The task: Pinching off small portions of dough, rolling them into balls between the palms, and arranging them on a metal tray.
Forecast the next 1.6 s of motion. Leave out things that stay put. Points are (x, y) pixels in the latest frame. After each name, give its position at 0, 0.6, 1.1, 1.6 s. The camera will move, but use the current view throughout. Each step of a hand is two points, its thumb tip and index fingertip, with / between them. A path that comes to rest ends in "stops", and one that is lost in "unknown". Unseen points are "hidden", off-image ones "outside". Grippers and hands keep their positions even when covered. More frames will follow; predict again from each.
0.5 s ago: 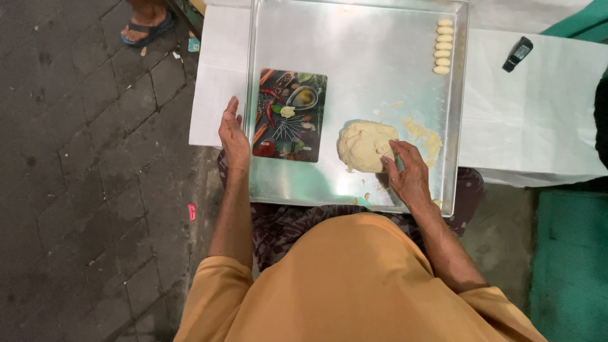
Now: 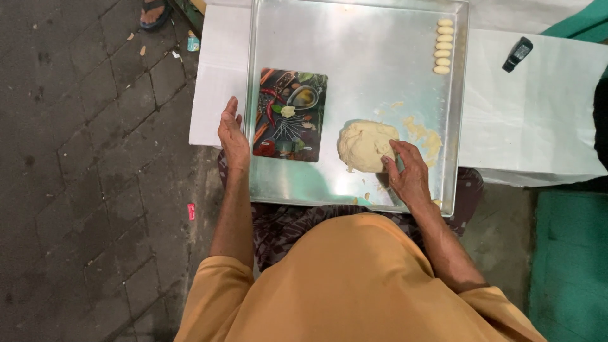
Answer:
small piece of dough: (288, 112) (288, 112) (337, 136) (355, 165)
left hand: (222, 113)/(235, 99) (286, 119)/(277, 103) (339, 142)/(337, 131) (326, 121)/(357, 98)
right hand: (383, 159)/(391, 142) (382, 160)/(390, 143) (394, 149)/(391, 136) (356, 167)/(358, 146)

